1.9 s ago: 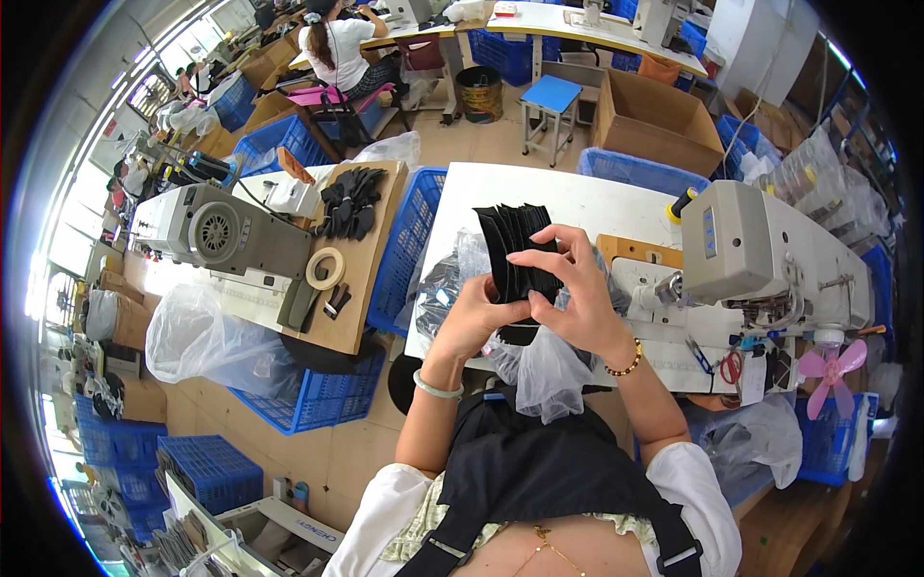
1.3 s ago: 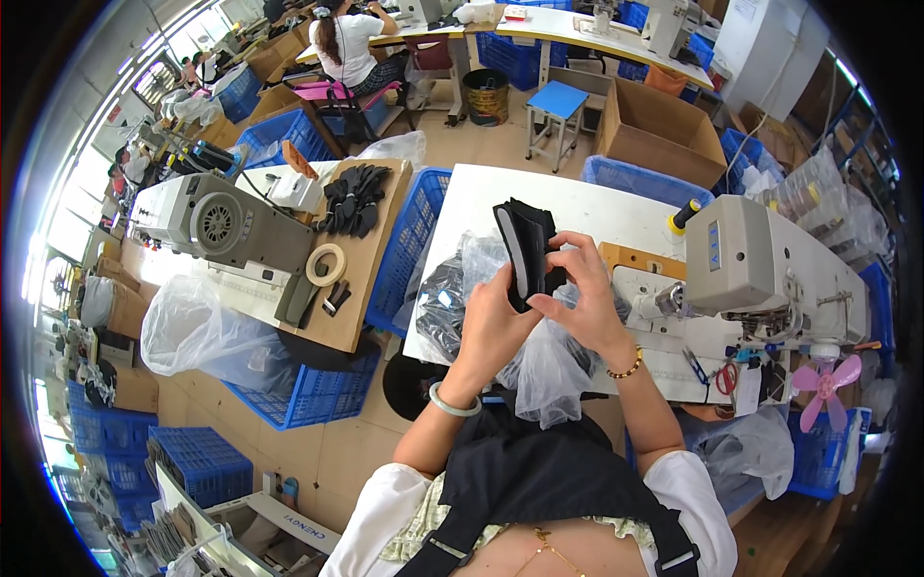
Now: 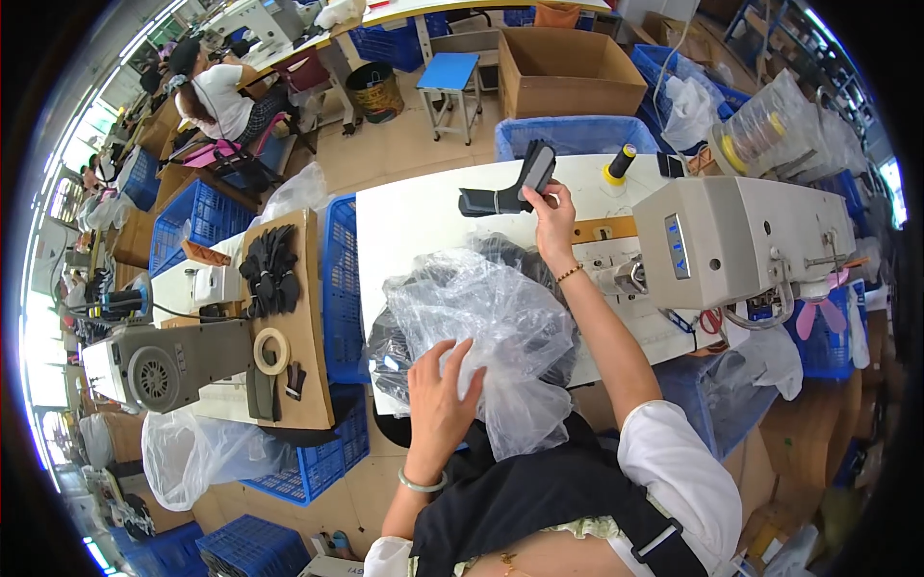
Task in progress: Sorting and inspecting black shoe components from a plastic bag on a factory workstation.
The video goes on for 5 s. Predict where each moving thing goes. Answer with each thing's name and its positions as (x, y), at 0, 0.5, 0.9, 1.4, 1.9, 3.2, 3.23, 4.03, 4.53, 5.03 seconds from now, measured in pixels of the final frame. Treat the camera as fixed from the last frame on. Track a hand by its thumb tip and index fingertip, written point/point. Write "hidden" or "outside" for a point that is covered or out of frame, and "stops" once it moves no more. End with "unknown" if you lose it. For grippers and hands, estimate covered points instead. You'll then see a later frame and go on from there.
banded bundle of black shoe pieces: hidden hidden hidden hidden (363, 272) (441, 343) (434, 344) (442, 371) (449, 373) (451, 371)
clear plastic bag with blue label: (469, 303) (459, 308) (469, 295) (471, 272) (450, 311) (508, 326) stops
left hand: (480, 378)/(467, 341) (402, 325)/(398, 321) (413, 269)/(413, 260) (425, 305)/(428, 283) (299, 269)/(321, 249) (484, 360)/(488, 318) (474, 358)/(479, 317) (485, 396)/(473, 363) (486, 406)/(470, 351) (482, 401)/(472, 353)
right hand: (527, 189)/(540, 188) (529, 193)/(541, 185) (422, 307)/(415, 302) (443, 281)/(433, 276) (386, 308)/(378, 254) (487, 400)/(495, 343) (491, 405)/(494, 349) (482, 377)/(468, 333) (491, 372)/(464, 341) (492, 359)/(462, 361)

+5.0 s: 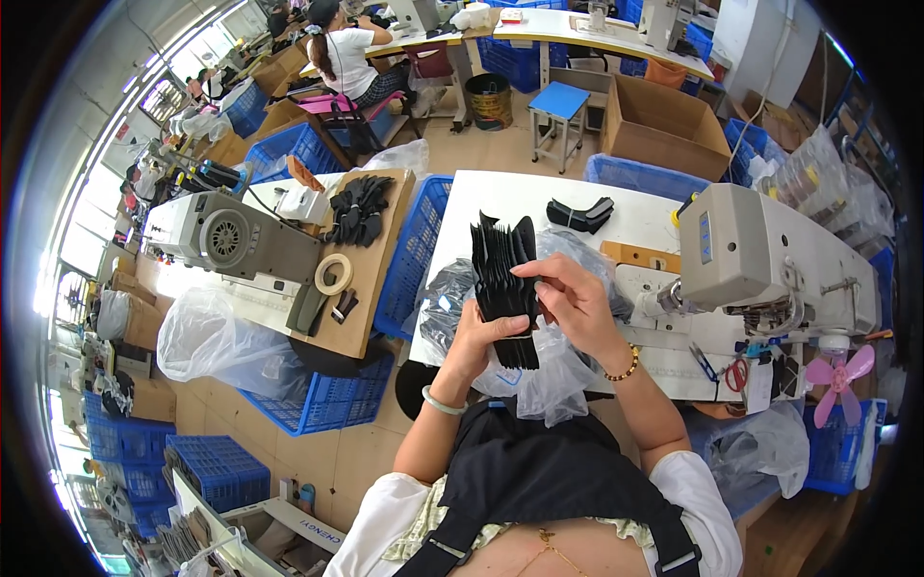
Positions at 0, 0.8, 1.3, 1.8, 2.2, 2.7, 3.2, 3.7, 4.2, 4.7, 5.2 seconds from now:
banded bundle of black shoe pieces: (507, 288) (510, 286) (508, 289) (511, 289) (510, 288) (512, 290) (516, 302) (517, 303) (522, 309) (528, 310) (531, 298)
left hand: (523, 321)/(525, 291) (530, 322)/(527, 307) (522, 329)/(527, 304) (522, 327)/(528, 300) (524, 321)/(526, 301) (523, 323)/(530, 297) (511, 319)/(536, 306) (514, 325)/(536, 306) (495, 309)/(544, 318) (530, 316)/(540, 328) (546, 319)/(545, 318)
right hand: (543, 286)/(520, 274) (523, 285)/(534, 276) (529, 285)/(510, 274) (533, 283)/(515, 272) (519, 293)/(527, 276) (524, 293)/(521, 267) (525, 294)/(524, 276) (512, 303)/(530, 278) (528, 296)/(516, 263) (540, 301)/(529, 282) (553, 301)/(548, 282)

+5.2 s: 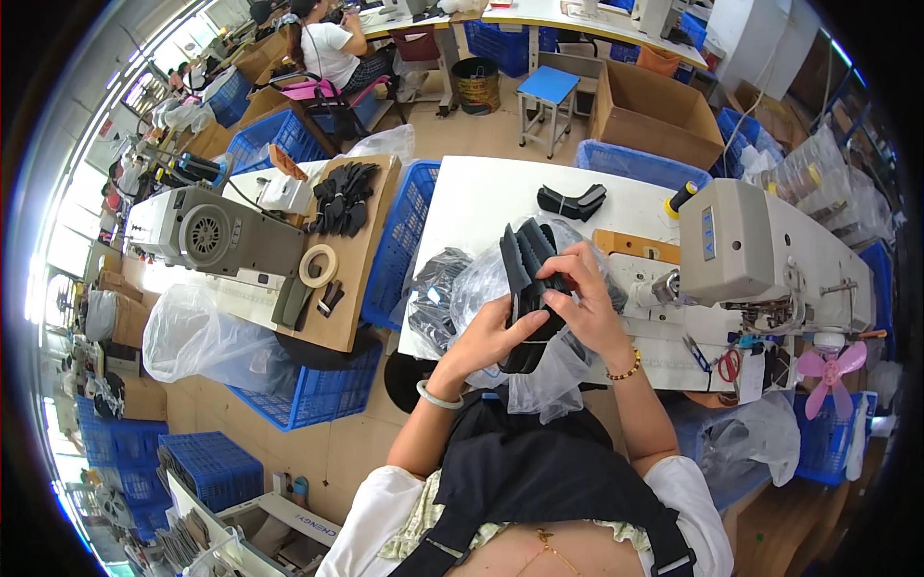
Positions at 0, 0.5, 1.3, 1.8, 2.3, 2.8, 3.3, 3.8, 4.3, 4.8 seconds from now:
banded bundle of black shoe pieces: (530, 296) (517, 304) (603, 303) (623, 325) (577, 270) (535, 281) stops
clear plastic bag with blue label: (485, 283) (485, 283) (523, 294) (486, 245) (424, 206) (415, 201) (422, 194) (448, 229) (457, 242) (459, 239)
left hand: (543, 314)/(540, 312) (525, 345)/(519, 327) (475, 342)/(462, 308) (427, 251)/(429, 240) (405, 225)/(417, 221) (407, 217)/(419, 212) (426, 233)/(425, 218) (443, 278)/(445, 270) (417, 228)/(408, 211) (416, 230)/(412, 216)
right hand: (550, 297)/(545, 277) (516, 323)/(520, 295) (622, 295)/(598, 291) (641, 321)/(624, 312) (569, 306)/(600, 261) (556, 324)/(561, 275) (478, 286)/(494, 249) (508, 211)/(507, 166) (502, 213)/(492, 159) (506, 212)/(493, 162)

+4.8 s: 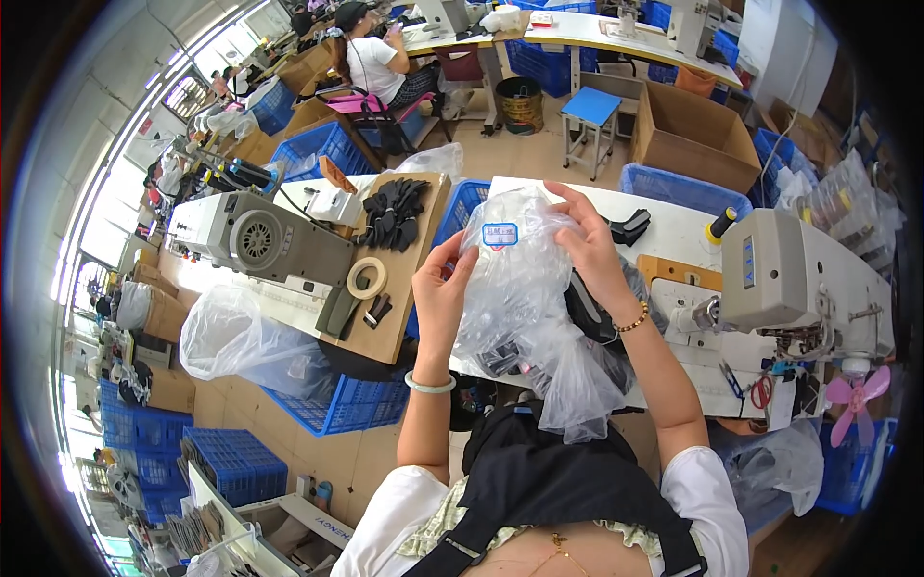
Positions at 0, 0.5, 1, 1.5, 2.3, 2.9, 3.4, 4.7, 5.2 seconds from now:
banded bundle of black shoe pieces: (628, 229) (628, 229) (628, 229) (628, 229) (628, 229) (628, 229) (628, 229) (610, 225) (600, 185)
banded bundle of black shoe pieces: (586, 310) (586, 310) (586, 308) (582, 306) (633, 293) (584, 296) (565, 309) (511, 255) (528, 251)
clear plastic bag with blue label: (515, 263) (520, 249) (412, 216) (532, 255) (542, 267) (540, 248) stops
left hand: (473, 251)/(468, 238) (505, 299)/(461, 237) (418, 250)/(423, 236) (525, 278)/(515, 282) (514, 275)/(498, 275) (574, 314)/(594, 297) (564, 318)/(568, 302) (506, 246)/(507, 249) (544, 231)/(530, 214)
right hand: (559, 237)/(548, 188) (555, 231)/(555, 191) (602, 344)/(605, 312) (589, 349)/(600, 314) (609, 328)/(621, 306) (566, 351)/(596, 307) (593, 329)/(613, 302) (609, 236)/(608, 219) (596, 213)/(609, 193)

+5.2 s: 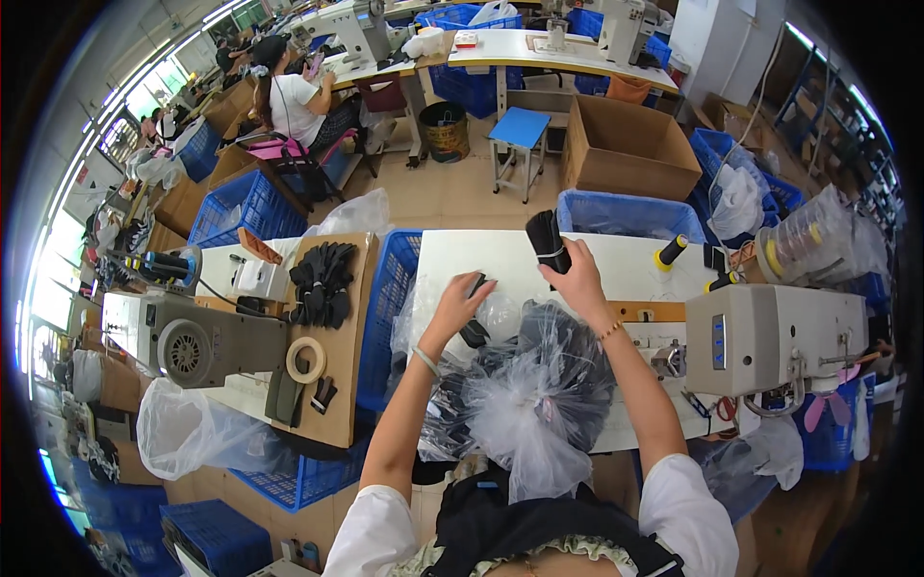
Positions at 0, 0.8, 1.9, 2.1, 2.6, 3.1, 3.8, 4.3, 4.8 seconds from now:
banded bundle of black shoe pieces: (549, 242) (527, 416) (540, 432) (538, 432) (540, 436) (538, 437) (541, 439) (543, 444) (547, 444)
left hand: (489, 292)/(472, 272) (531, 420)/(540, 399) (539, 428)/(556, 409) (536, 429)/(555, 408) (531, 424)/(553, 417) (529, 423)/(548, 426) (516, 419)/(544, 406) stops
right hand: (545, 270)/(558, 245) (559, 418)/(565, 382) (574, 440)/(584, 425) (574, 442)/(573, 412) (575, 443)/(585, 426) (574, 448)/(570, 423) (577, 453)/(573, 437) (579, 456)/(567, 442) (581, 453)/(575, 446)

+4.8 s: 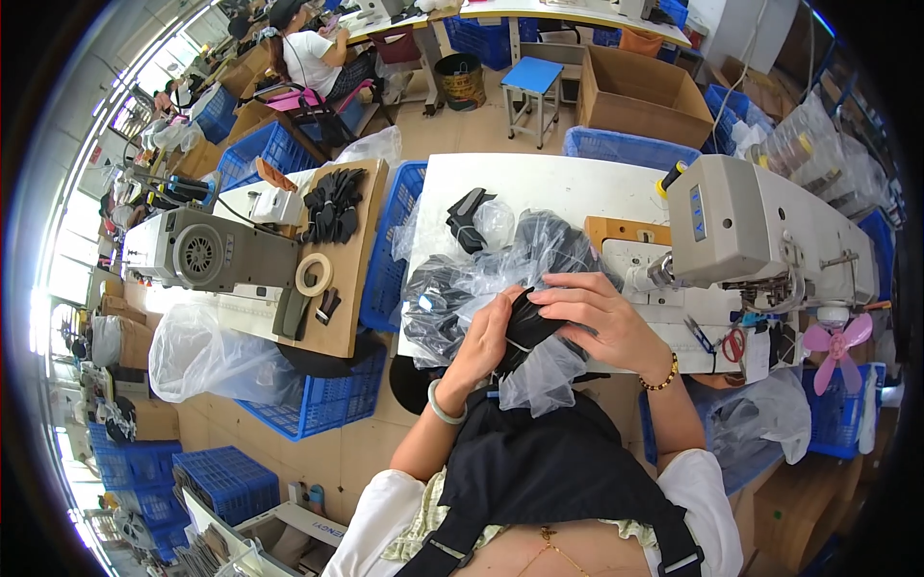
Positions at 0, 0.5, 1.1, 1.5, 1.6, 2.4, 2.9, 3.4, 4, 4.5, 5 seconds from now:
banded bundle of black shoe pieces: (527, 329) (546, 332) (560, 331) (563, 341) (562, 341) (561, 334) (545, 338) (580, 258) (538, 196) stops
single L-shaped black shoe piece: hidden hidden hidden hidden hidden hidden (511, 315) (390, 262) (450, 280) (652, 348) (657, 314)
left hand: (499, 295)/(529, 298) (511, 279)/(548, 287) (531, 323)/(544, 308) (535, 332)/(551, 318) (533, 333)/(552, 320) (544, 329)/(551, 312) (517, 327)/(514, 325) (371, 242)/(385, 240) (433, 264)/(455, 266) (444, 213)/(435, 232) (461, 215)/(456, 224)
right hand: (559, 334)/(547, 314) (573, 340)/(570, 297) (594, 330)/(594, 292) (599, 337)/(598, 293) (599, 337)/(597, 293) (594, 329)/(593, 287) (580, 338)/(577, 293) (622, 244)/(613, 235) (548, 227)/(553, 225) (682, 324)/(668, 319) (620, 315)/(625, 308)

